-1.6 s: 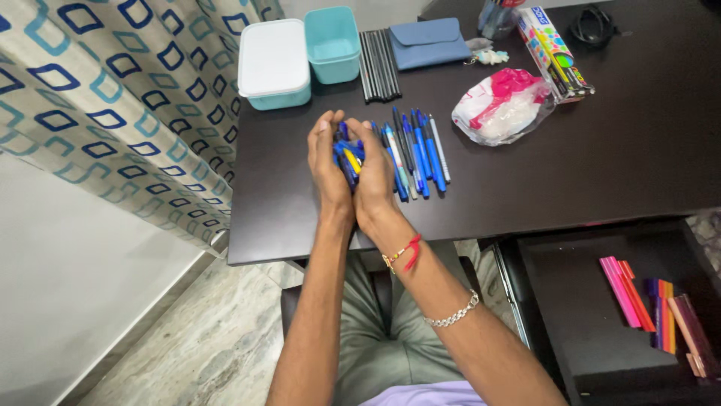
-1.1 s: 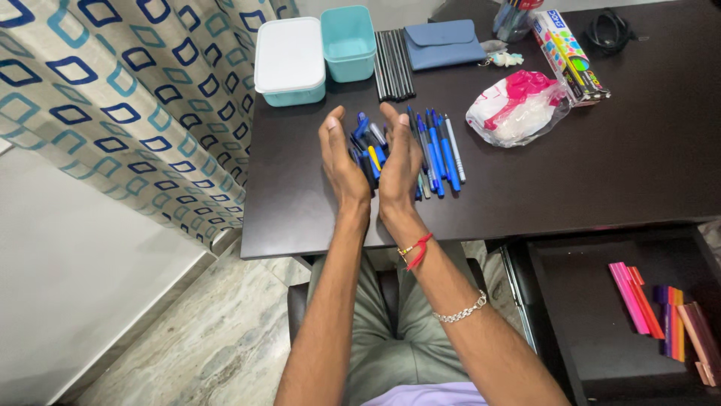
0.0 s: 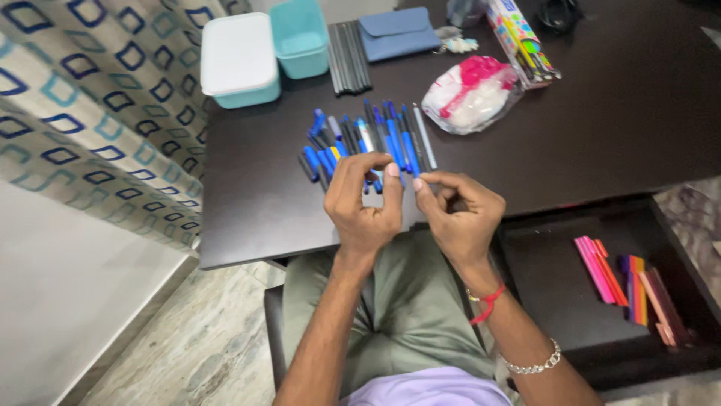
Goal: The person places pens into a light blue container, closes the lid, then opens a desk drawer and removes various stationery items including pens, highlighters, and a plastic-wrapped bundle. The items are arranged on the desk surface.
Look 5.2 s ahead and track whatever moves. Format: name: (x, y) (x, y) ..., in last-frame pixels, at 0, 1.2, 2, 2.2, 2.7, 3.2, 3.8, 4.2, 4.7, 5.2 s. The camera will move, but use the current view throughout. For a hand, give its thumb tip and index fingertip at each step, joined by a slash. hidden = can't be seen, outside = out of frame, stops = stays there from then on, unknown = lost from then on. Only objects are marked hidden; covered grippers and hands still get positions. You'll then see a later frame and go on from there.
pink and orange marker set: (600, 271) (602, 272) (573, 300) (570, 293) (561, 285) (549, 287) (547, 290) (543, 282) (551, 274) (547, 277)
purple, orange and yellow marker set: (634, 289) (634, 289) (634, 289) (634, 289) (634, 289) (639, 290) (604, 297) (579, 298) (562, 289) (551, 294)
left hand: (389, 165)/(385, 159) (550, 304)/(552, 281) (566, 306)/(555, 284) (572, 298)/(541, 263) (570, 288)/(571, 291) (554, 287)/(556, 287) (559, 300)/(553, 285) (552, 292)/(546, 274) (567, 291)/(560, 282) (555, 288)/(554, 281)
right hand: (419, 183)/(424, 176) (585, 303)/(604, 290) (565, 308)/(576, 303) (572, 302)/(567, 299) (567, 305)/(561, 291) (608, 315)/(638, 315) (587, 307)/(633, 300) (575, 314)/(580, 310) (553, 306)/(576, 295) (625, 310)/(646, 294)

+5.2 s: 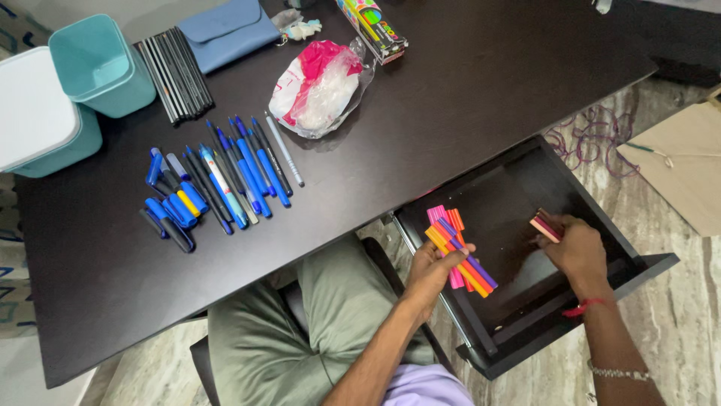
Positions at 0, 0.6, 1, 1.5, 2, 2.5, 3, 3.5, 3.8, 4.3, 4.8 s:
pink and orange marker set: (452, 244) (451, 246) (453, 249) (455, 245) (449, 241) (472, 250) (467, 246) (452, 242) (421, 230) (235, 194) (70, 208)
purple, orange and yellow marker set: (461, 258) (460, 259) (462, 261) (464, 267) (466, 273) (488, 295) (482, 299) (464, 294) (435, 284) (261, 247) (110, 240)
brown and peach marker set: (558, 233) (528, 249) (515, 225) (460, 259) (447, 262) (462, 274) (449, 275) (426, 272) (387, 263) (168, 226) (10, 235)
dark desk drawer: (520, 250) (520, 250) (520, 250) (520, 250) (520, 250) (513, 232) (494, 192) (476, 175) (470, 176) hidden hidden
left hand: (464, 250)/(464, 242) (466, 250)/(464, 244) (456, 238)/(463, 243) (466, 242)/(473, 246) (468, 245)/(463, 240) (494, 258)/(484, 251) (490, 256)/(483, 255) (475, 253)/(474, 254) (445, 240)/(442, 238) (264, 199)/(243, 176) (103, 203)/(78, 195)
right hand: (540, 241)/(554, 219) (521, 235)/(531, 224) (525, 235)/(535, 217) (470, 308)/(472, 293) (548, 336)/(542, 304) (558, 297)/(557, 273) (514, 222)/(521, 206) (480, 174)/(491, 166) (483, 173)/(493, 174) (371, 140)/(391, 153) (273, 129)/(255, 89)

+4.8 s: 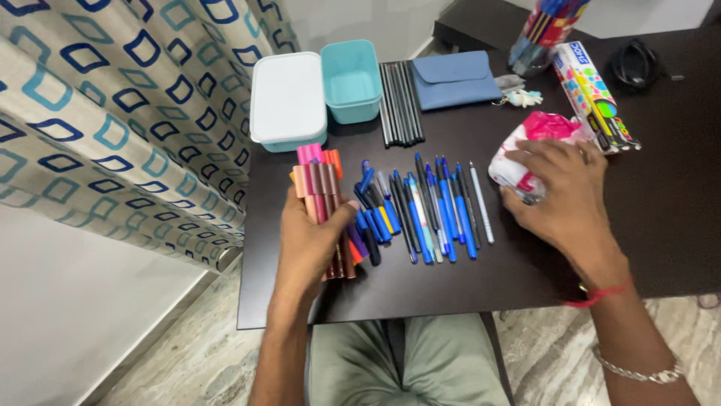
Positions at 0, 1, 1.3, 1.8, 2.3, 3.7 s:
pink and orange marker set: (324, 197) (380, 186) (493, 171) (516, 167) (501, 177) (508, 162)
purple, orange and yellow marker set: (354, 240) (406, 240) (524, 217) (528, 157) (521, 158) (533, 162)
brown and peach marker set: (324, 220) (376, 211) (496, 190) (552, 205) (536, 190) (550, 180)
pink and white plastic-wrapped bundle: (541, 153) (604, 156) (617, 158) stops
left hand: (352, 204)/(331, 188) (408, 195)/(390, 171) (521, 168)/(486, 149) (543, 161)/(494, 145) (503, 179)/(486, 162) (458, 132)/(460, 119)
right hand: (505, 192)/(510, 155) (590, 196)/(581, 165) (559, 168)/(546, 151) (554, 171)/(551, 150) (519, 184)/(540, 155) (491, 139)/(494, 118)

